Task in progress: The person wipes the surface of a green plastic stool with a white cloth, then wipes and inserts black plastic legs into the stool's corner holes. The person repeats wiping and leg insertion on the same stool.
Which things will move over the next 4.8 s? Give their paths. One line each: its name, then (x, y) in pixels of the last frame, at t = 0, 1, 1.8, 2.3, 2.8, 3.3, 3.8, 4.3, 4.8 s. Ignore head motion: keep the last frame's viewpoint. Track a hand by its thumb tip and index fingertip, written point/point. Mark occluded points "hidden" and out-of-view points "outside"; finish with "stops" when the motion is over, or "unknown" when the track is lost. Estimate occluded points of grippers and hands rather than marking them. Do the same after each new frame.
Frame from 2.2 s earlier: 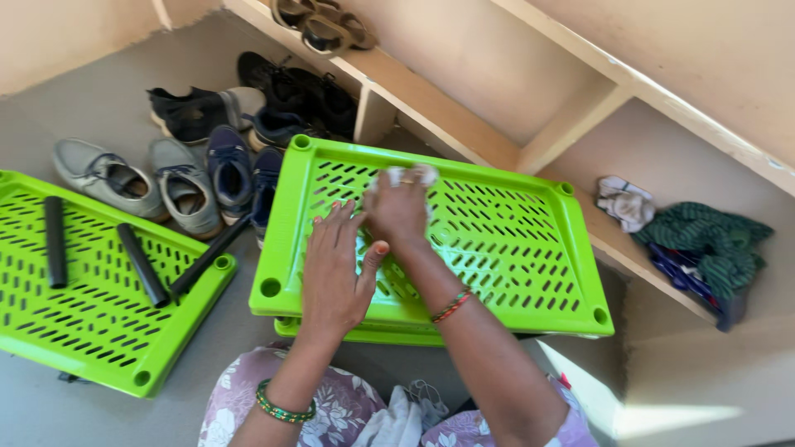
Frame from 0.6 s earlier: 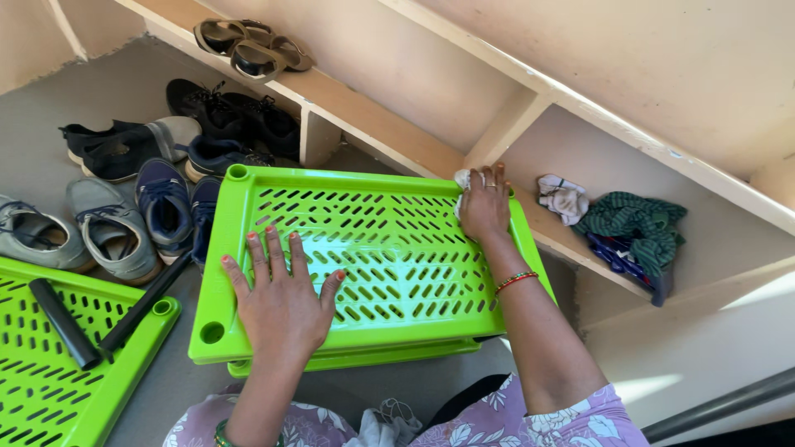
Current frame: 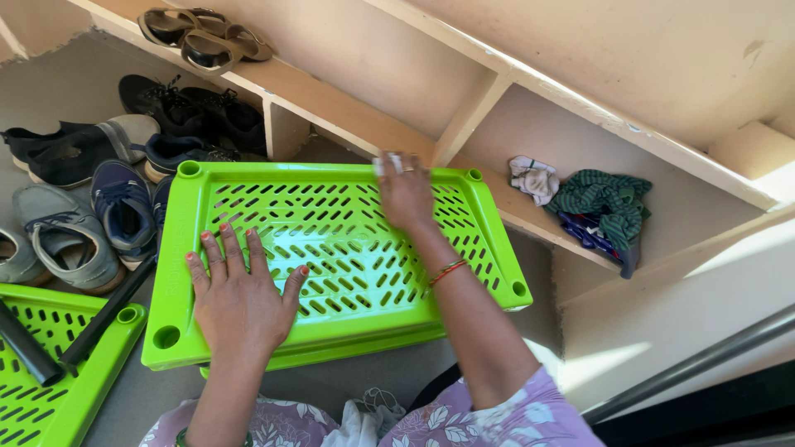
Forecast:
white wiping cloth: (391, 164) (392, 186) (464, 263) (187, 297) (135, 293) (135, 287) (304, 231) (415, 119) (410, 126)
black plastic tube leg: (22, 341) (22, 341) (22, 341) (22, 341) (41, 311) (44, 313) (210, 181) (394, 165) (390, 172)
left hand: (300, 268)/(245, 229) (263, 250)/(236, 230) (217, 253)/(220, 230) (70, 306)/(74, 288) (88, 340)/(62, 347) (81, 337)/(81, 345) (203, 272)/(226, 261) (366, 203)/(374, 209) (369, 219)/(374, 224)
right hand: (383, 178)/(386, 150) (339, 199)/(371, 183) (433, 275)/(441, 253) (190, 311)/(166, 278) (142, 318)/(115, 291) (143, 313)/(118, 288) (321, 194)/(286, 186) (412, 102)/(416, 96) (405, 122)/(408, 114)

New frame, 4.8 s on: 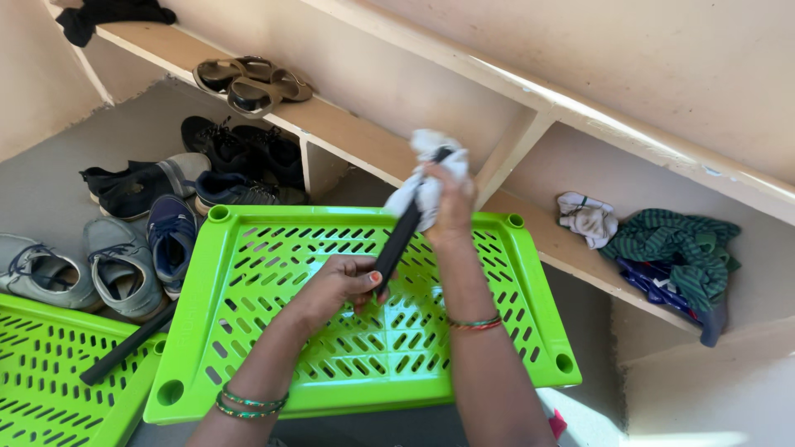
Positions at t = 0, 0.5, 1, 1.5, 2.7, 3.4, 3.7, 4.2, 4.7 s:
white wiping cloth: (429, 176) (417, 194) (413, 195) (455, 191) (383, 214) (335, 244) (350, 239) (368, 234) (325, 269)
black plastic tube leg: (405, 227) (377, 234) (389, 226) (397, 224) (384, 222) (311, 242) (319, 240) (333, 238) (351, 245)
left hand: (381, 276)/(387, 281) (350, 234)/(363, 270) (350, 228)/(362, 259) (370, 255)/(360, 246) (364, 248)/(365, 279) (285, 221)/(280, 231) (294, 226)/(288, 236) (284, 225)/(297, 243) (319, 254)/(318, 243)
right hand: (423, 173)/(428, 163) (430, 179)/(416, 169) (420, 174)/(415, 165) (488, 169)/(474, 161) (397, 182)/(397, 179) (324, 259)/(331, 235) (331, 261)/(343, 236) (342, 261)/(363, 235) (321, 236)/(325, 235)

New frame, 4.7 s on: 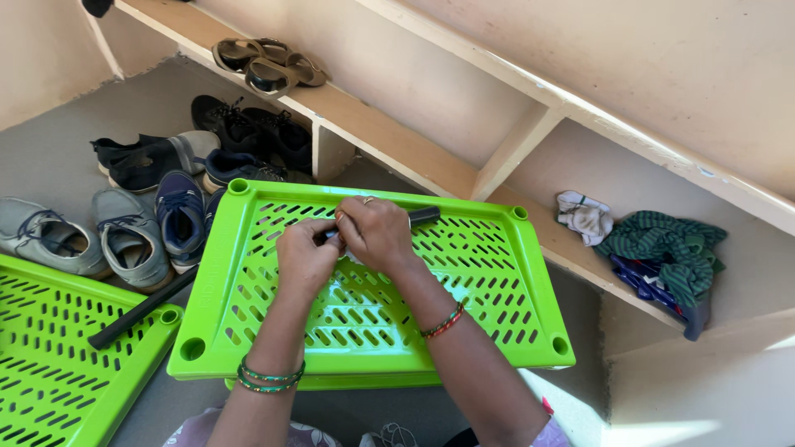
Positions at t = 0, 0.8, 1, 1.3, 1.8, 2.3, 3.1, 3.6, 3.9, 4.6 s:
white wiping cloth: (348, 246) (409, 228) (395, 228) (356, 252) (408, 223) (407, 227) (398, 230) (417, 203) (388, 219) (409, 221)
left hand: (341, 232)/(341, 222) (343, 240)/(338, 221) (343, 237)/(339, 215) (329, 247)/(324, 218) (333, 246)/(336, 227) (338, 250)/(334, 220) (336, 252)/(334, 234) (340, 256)/(341, 229) (342, 254)/(341, 230) (337, 250)/(336, 231)
right hand: (346, 214)/(349, 213) (396, 199)/(396, 199) (385, 204)/(387, 204) (345, 218)/(349, 216) (350, 219)/(354, 217) (400, 202)/(401, 202) (386, 206)/(390, 205) (429, 168)/(429, 161) (374, 197)/(387, 194) (351, 221)/(357, 216)

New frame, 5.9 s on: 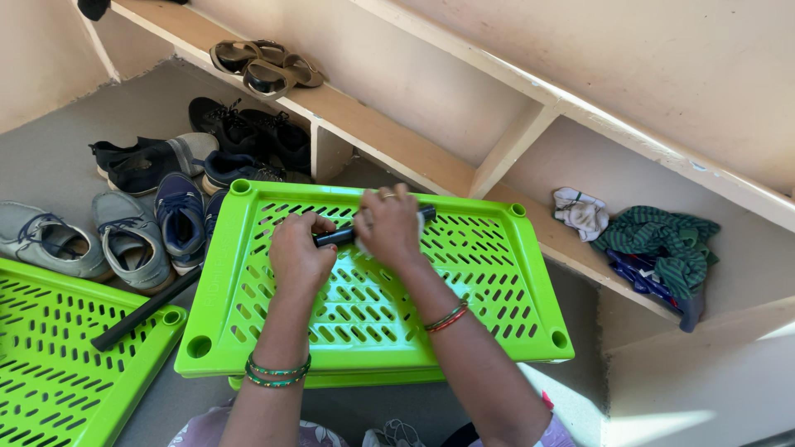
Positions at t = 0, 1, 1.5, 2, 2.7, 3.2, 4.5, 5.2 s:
white wiping cloth: (365, 243) (368, 236) (349, 252) (393, 217) (419, 199) (437, 196) (377, 218) (377, 236)
black plastic tube leg: (370, 227) (357, 230) (366, 229) (357, 206) (392, 221) (410, 203) (350, 218) (353, 220)
left hand: (330, 247)/(328, 231) (331, 247)/(326, 226) (330, 249)/(325, 231) (346, 216)/(330, 192) (385, 242)/(364, 235) (377, 232)/(366, 218) (318, 201)/(312, 204) (313, 203)/(309, 210)
right hand: (358, 217)/(366, 209) (366, 210)/(371, 204) (340, 219)/(345, 213) (393, 185)/(394, 190) (435, 178)/(419, 168) (448, 163)/(446, 167) (374, 234)/(364, 205) (374, 201)/(378, 206)

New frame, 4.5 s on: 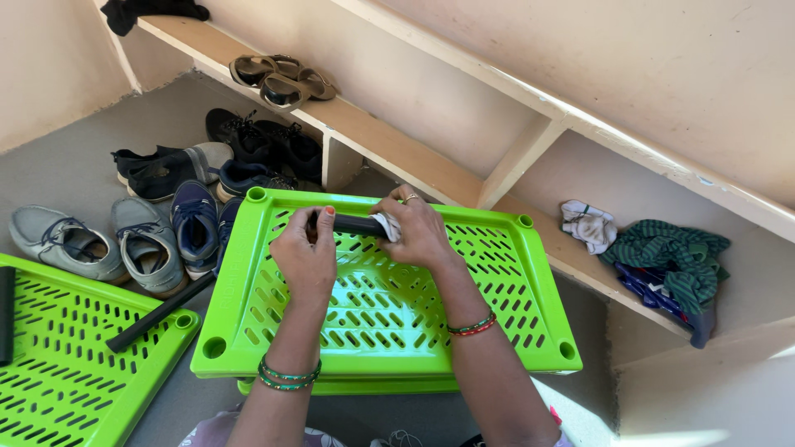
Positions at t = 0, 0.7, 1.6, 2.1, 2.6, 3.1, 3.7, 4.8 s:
white wiping cloth: (388, 225) (386, 242) (365, 243) (403, 222) (392, 212) (400, 215) (371, 224) (350, 213)
left hand: (332, 207)/(325, 210) (326, 209)/(322, 216) (326, 213)/(323, 211) (324, 216)/(324, 210) (337, 226)/(335, 219) (337, 227)/(332, 223) (332, 222)/(327, 223) (334, 231)/(328, 221)
right hand: (384, 241)/(376, 213) (385, 209)/(389, 213) (355, 208)/(364, 201) (407, 193)/(409, 203) (381, 194)/(393, 195) (393, 197)/(398, 196) (357, 219)/(372, 212) (341, 226)/(345, 218)

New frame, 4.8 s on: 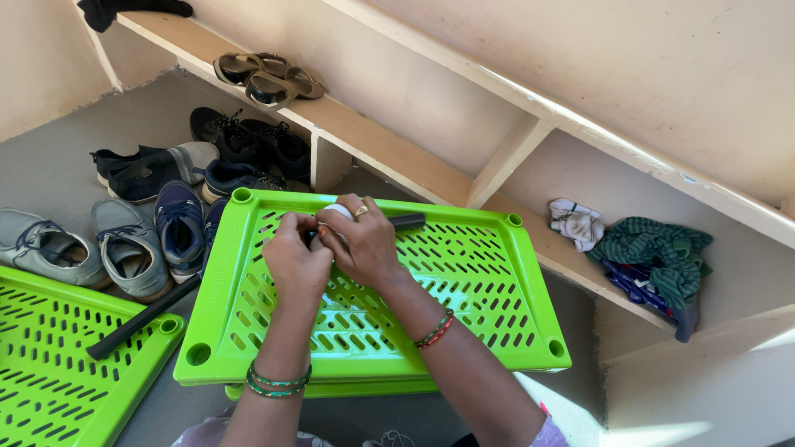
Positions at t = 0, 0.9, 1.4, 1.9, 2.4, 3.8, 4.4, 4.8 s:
white wiping cloth: (338, 214) (382, 216) (348, 214) (414, 200) (394, 225) stops
black plastic tube leg: (364, 228) (360, 233) (370, 228) (349, 234) (314, 230) (241, 289) (229, 283) (233, 280)
left hand: (322, 232)/(316, 222) (325, 237)/(316, 224) (321, 220)/(313, 237) (291, 229)/(290, 248) (266, 292)/(284, 308) (224, 305)/(238, 283) (227, 305)/(242, 287) (221, 304)/(231, 290)
right hand: (329, 227)/(332, 218) (374, 212)/(380, 208) (331, 225)/(339, 221) (411, 196)/(417, 194) (331, 271)/(319, 202) (186, 343)/(190, 316) (180, 347)/(197, 347) (145, 280)/(187, 302)

